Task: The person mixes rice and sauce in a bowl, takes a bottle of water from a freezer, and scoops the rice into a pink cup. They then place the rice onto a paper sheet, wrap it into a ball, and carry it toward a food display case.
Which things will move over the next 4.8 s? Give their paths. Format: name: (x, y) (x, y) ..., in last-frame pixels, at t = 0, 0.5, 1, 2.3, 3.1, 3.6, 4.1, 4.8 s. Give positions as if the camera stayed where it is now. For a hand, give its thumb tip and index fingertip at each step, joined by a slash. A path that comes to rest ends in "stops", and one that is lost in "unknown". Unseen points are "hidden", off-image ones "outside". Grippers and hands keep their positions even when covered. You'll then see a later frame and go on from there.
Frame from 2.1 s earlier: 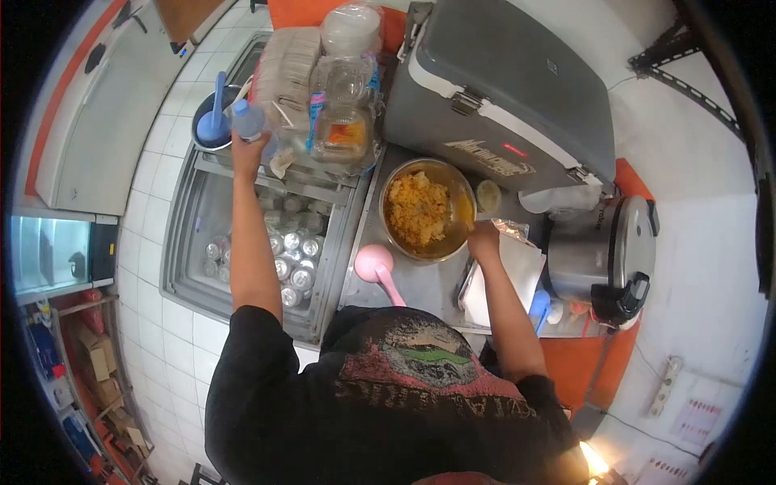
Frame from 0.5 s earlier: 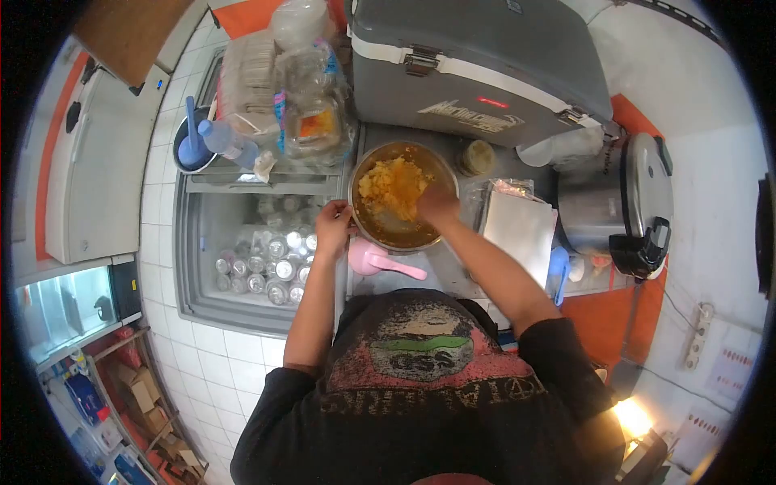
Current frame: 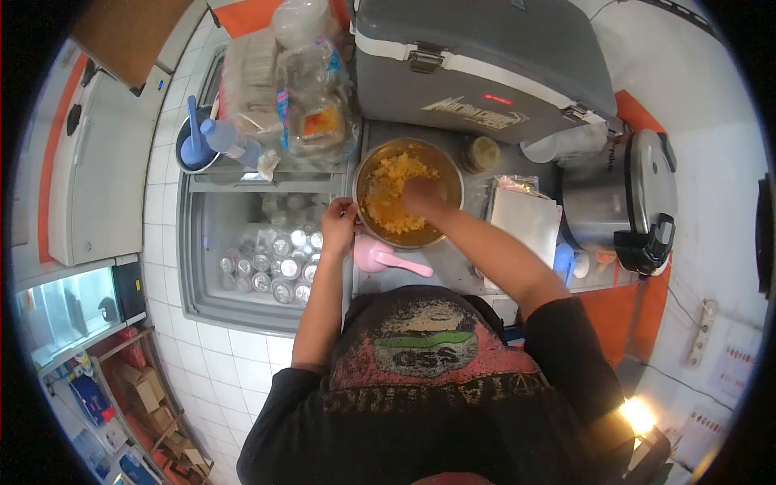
yellow rice paddle: (388, 206) (392, 179) (420, 216) (389, 209) (400, 191) (405, 170) (403, 207) (420, 199)
right hand: (410, 194)/(414, 190) (421, 190)/(420, 188) (442, 205)/(442, 200) (411, 193)/(414, 191) (424, 205)/(423, 206) (425, 168)/(428, 163) (420, 203)/(413, 203) (439, 190)/(445, 191)

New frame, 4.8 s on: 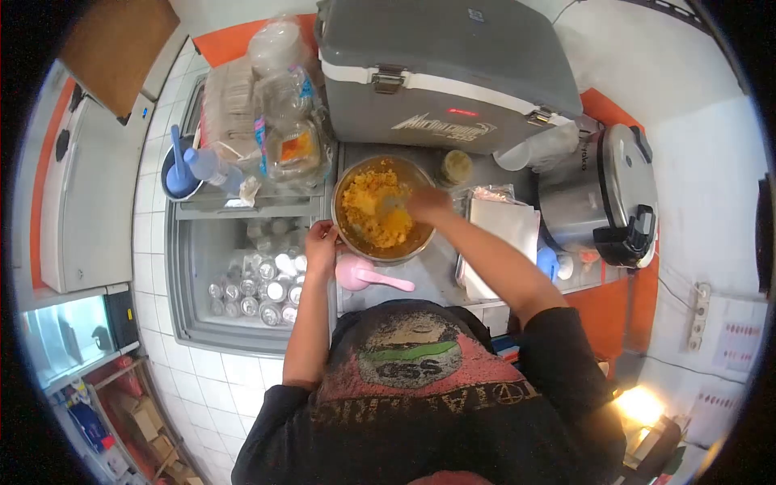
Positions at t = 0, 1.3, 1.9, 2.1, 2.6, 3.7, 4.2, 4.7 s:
steel mixing bowl: (384, 209) (384, 207) (384, 206) (384, 206) (385, 206) (385, 230) stops
yellow rice paddle: (395, 216) (392, 184) (416, 215) (386, 229) (390, 197) (375, 232) (363, 228) (377, 242)
sliding glass freezer lid: (252, 194) (252, 194) (252, 194) (252, 194) (252, 194) (248, 194) (248, 195) (247, 234)
left hand: (336, 225)/(335, 223) (335, 224)/(335, 221) (337, 227)/(336, 223) (337, 226)/(336, 224) (337, 226)/(338, 224) (284, 231)/(277, 207) (266, 231)/(259, 208) (257, 271)/(252, 267)
right hand: (413, 206)/(419, 206) (405, 197)/(410, 196) (425, 209)/(426, 202) (407, 231)/(408, 234) (415, 197)/(416, 203) (394, 221)/(397, 218) (392, 230)/(390, 225) (406, 242)/(407, 238)

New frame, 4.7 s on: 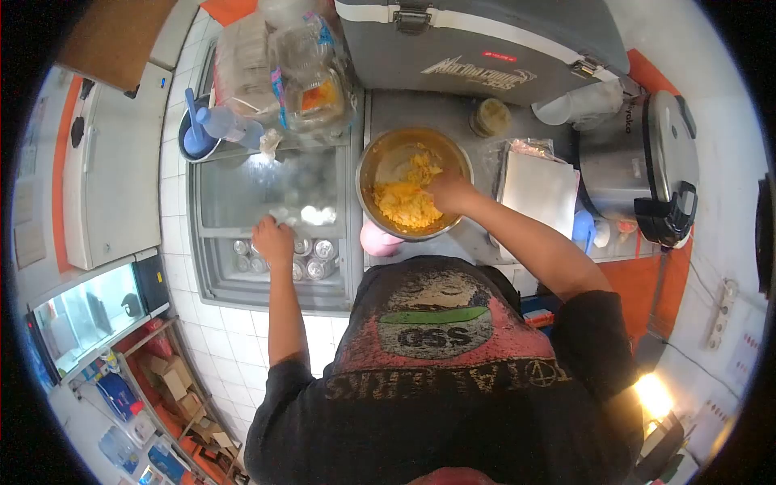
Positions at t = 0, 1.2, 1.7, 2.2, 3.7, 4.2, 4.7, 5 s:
yellow rice paddle: (406, 194) (405, 191) (413, 196) (408, 196) (436, 159) (440, 205) (401, 209) (395, 194)
pink cup with handle: (380, 240) (380, 240) (380, 240) (409, 260) (344, 224) (360, 194) (359, 198) (356, 199)
sliding glass freezer lid: (269, 189) (271, 221) stops
left hand: (279, 226)/(274, 222) (359, 208)/(359, 207) (401, 251)/(400, 241) (399, 256)/(396, 246) (356, 258)/(344, 232) (377, 228)/(363, 206) (376, 231)/(362, 208) (365, 230)/(353, 209)
right hand: (437, 195)/(438, 191) (431, 195)/(429, 206) (437, 183)/(440, 180) (425, 183)/(428, 179) (462, 173)/(463, 171) (458, 207)/(466, 206) (415, 209)/(423, 210) (412, 193)/(413, 201)

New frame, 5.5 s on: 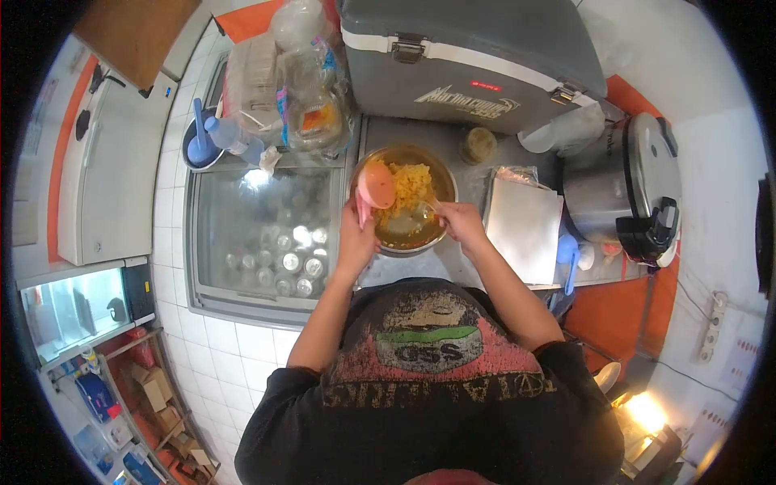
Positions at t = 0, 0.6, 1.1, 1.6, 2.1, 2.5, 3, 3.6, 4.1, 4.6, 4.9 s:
yellow rice paddle: (417, 194) (424, 167) (385, 213) (383, 220) (409, 197) (411, 195) (421, 184) (422, 206) (418, 201) (420, 213) (425, 214)
pink cup with handle: (375, 189) (357, 178) (336, 178) (332, 180) (356, 181) (402, 193) (383, 187) (353, 177) stops
left hand: (370, 218)/(358, 200) (355, 207)/(342, 191) (343, 204)/(331, 193) (342, 206)/(329, 195) (351, 209)/(340, 194) (394, 217)/(394, 212) (380, 212)/(381, 207) (351, 205)/(345, 193) stops
right hand: (438, 211)/(435, 220) (438, 175)/(439, 178) (412, 221)/(406, 217) (401, 226)/(399, 227) (433, 212)/(426, 208) (429, 227)/(422, 209) (450, 209)/(439, 192) (437, 201)/(435, 199) (427, 193)/(424, 192) (432, 205)/(431, 203) (451, 215)/(453, 212)

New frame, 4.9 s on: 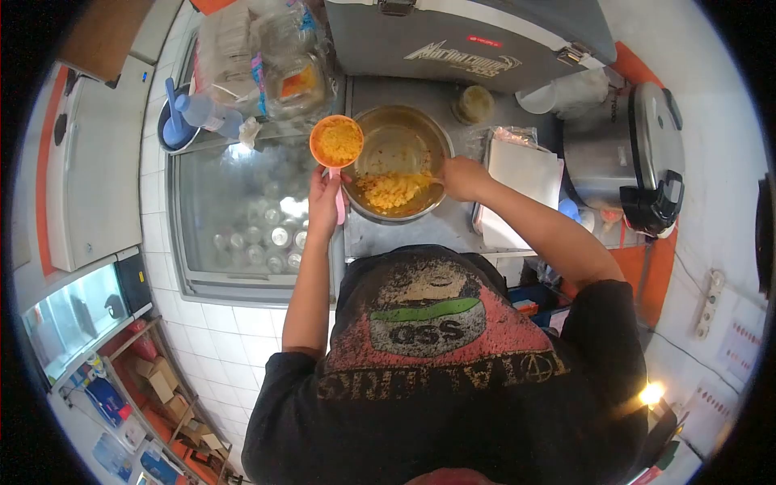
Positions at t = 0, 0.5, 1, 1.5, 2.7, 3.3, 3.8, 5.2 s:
yellow rice paddle: (420, 179) (425, 179) (370, 189) (388, 166) (431, 145) (423, 165) (418, 162) (408, 142)
pink cup with handle: (336, 144) (337, 146) (335, 147) (329, 148) (397, 159) (406, 173) (407, 166) (338, 158)
left hand: (336, 174)/(331, 160) (336, 176)/(328, 163) (336, 177)/(328, 164) (329, 179)/(322, 164) (385, 188)/(387, 179) (387, 197)/(393, 195) (387, 195)/(390, 199) (344, 185)/(344, 176)
right hand: (448, 180)/(449, 176) (441, 174)/(447, 175) (386, 196)/(387, 197) (412, 184)/(404, 180) (454, 182)/(447, 160) (452, 193)/(438, 173) (450, 197)/(436, 177) (417, 168)/(413, 164)

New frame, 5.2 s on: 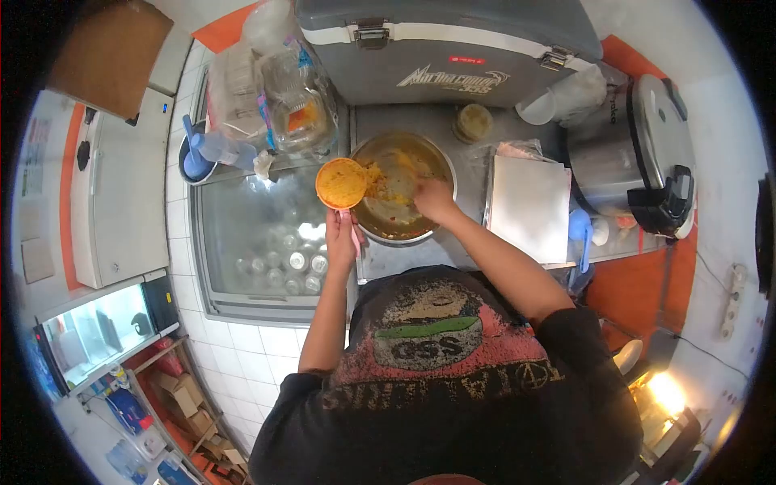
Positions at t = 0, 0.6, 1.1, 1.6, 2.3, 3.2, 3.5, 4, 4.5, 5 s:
yellow rice paddle: (409, 166) (406, 185) (412, 205) (415, 211) (411, 166) (414, 182) (424, 162) (400, 181) (399, 193) (417, 185)
pink cup with handle: (342, 187) (338, 186) (340, 186) (340, 185) (360, 177) (406, 184) (397, 187) (395, 189) (391, 199) (424, 226)
left hand: (348, 211)/(348, 203) (345, 209)/(348, 206) (344, 211)/(346, 206) (345, 211)/(345, 201) (352, 207)/(343, 190) (391, 213)/(394, 201) (383, 214)/(388, 205) (379, 217)/(383, 215) (379, 230)/(385, 221) (416, 261)/(412, 242)
right hand: (418, 191)/(416, 188) (426, 198)/(417, 184) (440, 211)/(437, 212) (437, 210)/(442, 213) (434, 183)/(431, 184) (449, 205)/(436, 188) (450, 193)/(439, 182) (432, 187)/(433, 195) (431, 202)/(431, 214) (472, 193)/(473, 180)

